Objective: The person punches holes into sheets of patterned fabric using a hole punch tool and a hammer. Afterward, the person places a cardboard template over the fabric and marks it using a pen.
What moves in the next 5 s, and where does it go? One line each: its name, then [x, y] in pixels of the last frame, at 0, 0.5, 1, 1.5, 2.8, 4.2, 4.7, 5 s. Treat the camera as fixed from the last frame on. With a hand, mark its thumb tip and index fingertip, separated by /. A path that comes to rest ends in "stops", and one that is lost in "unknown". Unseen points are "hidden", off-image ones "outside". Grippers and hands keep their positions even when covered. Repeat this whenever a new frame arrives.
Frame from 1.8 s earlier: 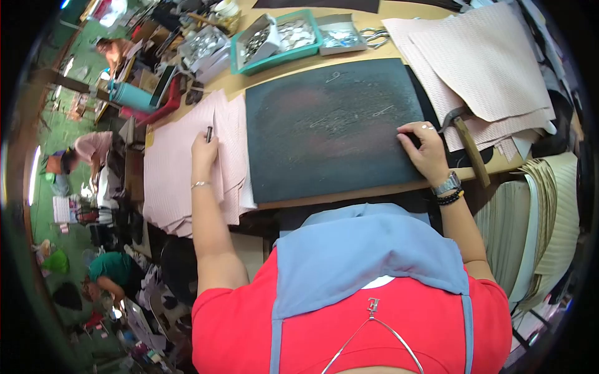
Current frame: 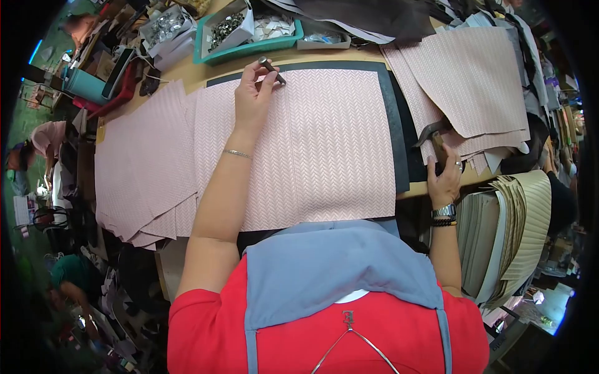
metal hole punch: [272, 71] [277, 73] [282, 71] [282, 67] [155, 135] [277, 87] [250, 70] [261, 71]
wooden-handled hammer: [437, 147] [437, 148] [439, 148] [344, 55] [442, 158] [442, 158] [440, 151] [439, 151]
pink patterned fabric sheet: [304, 148] [304, 148] [304, 148] [304, 148] [285, 150] [471, 104] stops
pink patterned fabric sheet: hidden hidden hidden hidden [173, 160] [296, 147] stops
left hand: [272, 72]/[270, 62] [279, 75]/[275, 64] [285, 76]/[280, 65] [284, 76]/[279, 66] [169, 130]/[161, 133] [271, 82]/[273, 74] [247, 69]/[244, 60] [257, 72]/[256, 61]
right hand: [433, 158]/[446, 145] [432, 157]/[446, 144] [440, 160]/[451, 153] [361, 91]/[364, 63] [368, 160]/[378, 133] [404, 167]/[411, 148] [439, 166]/[453, 162] [439, 166]/[453, 162]

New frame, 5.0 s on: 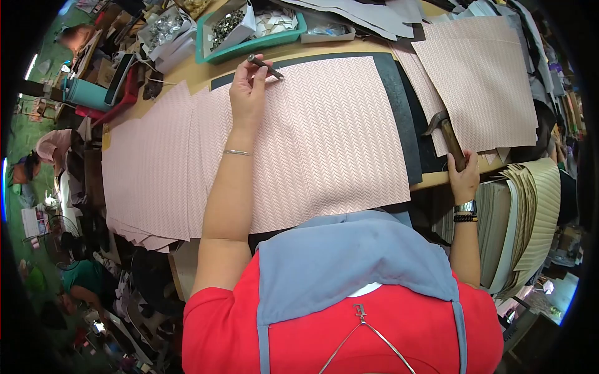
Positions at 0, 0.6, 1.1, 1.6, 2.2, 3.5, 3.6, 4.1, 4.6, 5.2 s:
metal hole punch: [266, 67] [269, 69] [273, 69] [279, 67] [280, 67] [167, 156] [168, 157] [187, 126] [301, 92] [274, 62]
wooden-handled hammer: [450, 140] [451, 140] [451, 140] [450, 137] [311, 35] [462, 141] [462, 141] [462, 141] [462, 141] [460, 152]
pink patterned fabric sheet: [307, 142] [307, 142] [307, 142] [307, 142] [307, 142] [292, 148] [303, 144] [486, 81] [481, 86] [481, 86]
pink patterned fabric sheet: hidden hidden hidden hidden hidden hidden hidden [204, 163] [317, 141] [313, 141]
left hand: [262, 68]/[260, 57] [267, 70]/[266, 59] [271, 71]/[271, 60] [281, 70]/[277, 60] [279, 70]/[274, 60] [186, 155]/[170, 152] [185, 159]/[170, 156] [194, 130]/[195, 117] [300, 84]/[302, 74] [274, 60]/[271, 50]
right hand: [451, 155]/[464, 151] [451, 155]/[464, 151] [450, 155]/[464, 151] [449, 155]/[461, 145] [344, 70]/[349, 62] [372, 149]/[371, 132] [387, 130]/[384, 115] [510, 87]/[513, 74] [403, 168]/[404, 147] [454, 149]/[466, 150]

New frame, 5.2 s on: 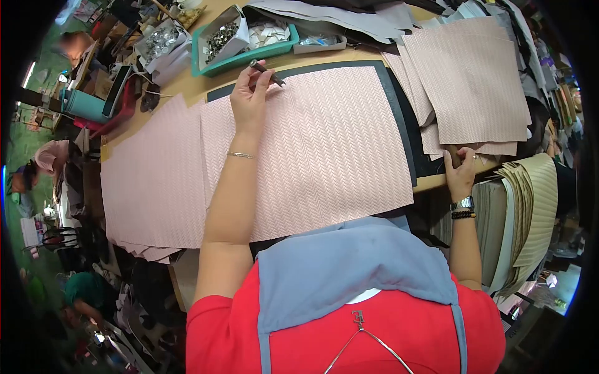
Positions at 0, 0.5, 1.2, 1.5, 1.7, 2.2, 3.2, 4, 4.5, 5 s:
metal hole punch: [268, 74] [277, 76] [282, 76] [281, 75] [286, 74] [284, 74] [183, 101] [187, 154] [294, 108] [289, 114]
wooden-handled hammer: [453, 154] [453, 155] [453, 149] [428, 117] [380, 87] outside [464, 169] [464, 169] [464, 169] [452, 149]
pink patterned fabric sheet: [309, 150] [309, 150] [309, 150] [309, 150] [309, 150] [309, 150] [296, 152] [465, 81] [462, 89] [462, 89]
pink patterned fabric sheet: hidden hidden hidden hidden hidden hidden hidden [190, 173] [290, 147] [303, 150]
left hand: [268, 72]/[264, 62] [277, 76]/[274, 65] [285, 78]/[281, 65] [285, 78]/[281, 65] [288, 80]/[284, 68] [288, 80]/[284, 70] [182, 97]/[190, 96] [195, 153]/[193, 158] [282, 95]/[299, 88] [278, 101]/[289, 93]
right hand: [447, 152]/[460, 152] [447, 152]/[460, 152] [448, 149]/[455, 142] [421, 155]/[426, 135] [391, 130]/[392, 104] [371, 40]/[363, 18] [377, 157]/[387, 130] [487, 116]/[487, 105] [369, 161]/[374, 126] [448, 154]/[455, 149]

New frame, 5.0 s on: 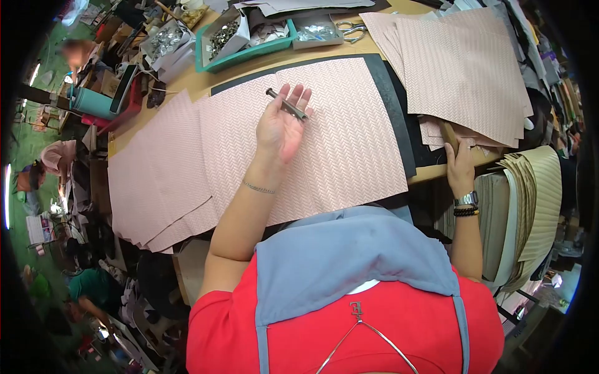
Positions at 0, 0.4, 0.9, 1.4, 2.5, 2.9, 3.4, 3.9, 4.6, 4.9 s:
metal hole punch: [287, 106] [241, 63] [255, 68] [268, 69] [272, 68] [274, 69] [273, 74] [225, 76] [188, 133] [187, 123]
wooden-handled hammer: [449, 137] [392, 121] [381, 115] [383, 114] [354, 77] [265, 20] [285, 61] [447, 130] [453, 148] [453, 148]
pink patterned fabric sheet: [304, 140] [304, 140] [304, 140] [304, 140] [304, 140] [304, 140] [304, 140] [304, 140] [423, 69] [474, 73]
left hand: [277, 93]/[288, 86] [244, 61]/[244, 59] [258, 67]/[255, 61] [270, 72]/[268, 61] [277, 74]/[274, 66] [277, 75]/[275, 66] [278, 75]/[273, 74] [225, 68]/[227, 70] [203, 133]/[184, 137] [195, 127]/[196, 126]
right hand: [448, 144]/[455, 139] [401, 153]/[397, 145] [394, 151]/[392, 143] [396, 149]/[392, 145] [372, 118]/[375, 106] [319, 57]/[323, 43] [325, 90]/[334, 80] [445, 144]/[454, 130] [496, 74]/[498, 61] [459, 101]/[463, 86]

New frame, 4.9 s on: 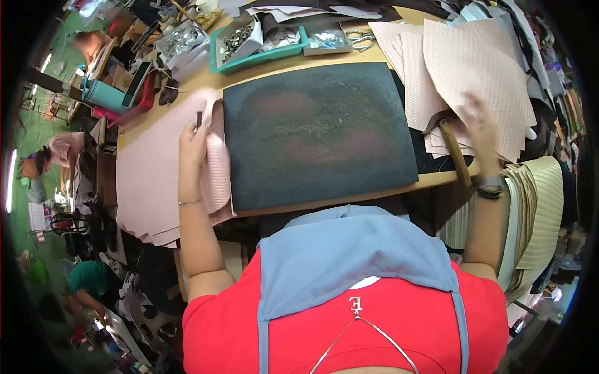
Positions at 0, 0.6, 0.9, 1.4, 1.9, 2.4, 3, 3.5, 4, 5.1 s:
metal hole punch: [198, 121] [281, 87] [273, 73] [283, 75] [287, 76] [292, 75] [293, 79] [234, 80] [212, 142] [316, 93]
wooden-handled hammer: [452, 147] [452, 147] [447, 134] [444, 131] [445, 132] [395, 99] [314, 62] [435, 134] hidden [450, 155]
pink patterned fabric sheet: [213, 154] [315, 146] [314, 145] [314, 145] [314, 145] [314, 145] [314, 145] [314, 145] [346, 121] [470, 86]
pink patterned fabric sheet: hidden hidden hidden hidden hidden hidden hidden hidden [201, 164] [315, 146]
left hand: [206, 125]/[207, 124] [282, 86]/[282, 78] [274, 73]/[268, 65] [285, 77]/[279, 68] [290, 78]/[285, 70] [294, 79]/[288, 71] [295, 80]/[289, 73] [238, 74]/[241, 76] [220, 141]/[212, 148] [315, 99]/[322, 93]
right hand: [461, 110]/[466, 96] [403, 167]/[404, 152] [444, 148]/[458, 134] [444, 147]/[457, 136] [444, 146]/[458, 136] [400, 127]/[403, 109] [338, 90]/[344, 78] [430, 145]/[439, 126] [436, 100]/[433, 83] [394, 150]/[399, 126]

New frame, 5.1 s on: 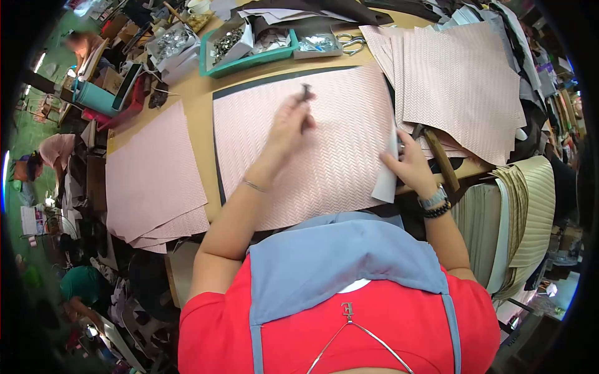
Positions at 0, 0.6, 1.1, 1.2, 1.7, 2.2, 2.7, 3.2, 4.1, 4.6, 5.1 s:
metal hole punch: [305, 96] [288, 72] [293, 74] [294, 75] [298, 73] [300, 73] [290, 75] [188, 122] [261, 121] [314, 123] [271, 140]
wooden-handled hammer: [440, 157] [432, 142] [432, 141] [432, 141] [434, 137] outside [402, 92] [462, 157] [462, 157] [443, 154] [336, 118]
pink patterned fabric sheet: [304, 150] [315, 145] [315, 145] [315, 145] [315, 145] [315, 145] [315, 145] [310, 147] [461, 88] [454, 91] [454, 91]
pink patterned fabric sheet: [154, 173] [154, 173] [154, 173] [154, 173] [154, 173] [154, 173] [154, 173] [149, 174] [207, 148] [272, 148] [271, 148]
left hand: [305, 103]/[312, 96] [291, 71]/[286, 64] [297, 75]/[292, 67] [297, 76]/[293, 67] [303, 78]/[298, 68] [303, 79]/[298, 70] [291, 72]/[285, 69] [204, 120]/[193, 121] [204, 127]/[210, 119] [324, 128]/[319, 128] [283, 141]/[279, 142]
right hand: [384, 153]/[389, 129] [427, 151]/[439, 137] [427, 150]/[440, 137] [427, 150]/[440, 137] [435, 147]/[441, 133] [389, 36]/[402, 8] [402, 112]/[409, 90] [368, 156]/[380, 128] [502, 85]/[512, 73] [437, 155]/[447, 152] [344, 148]/[357, 134]

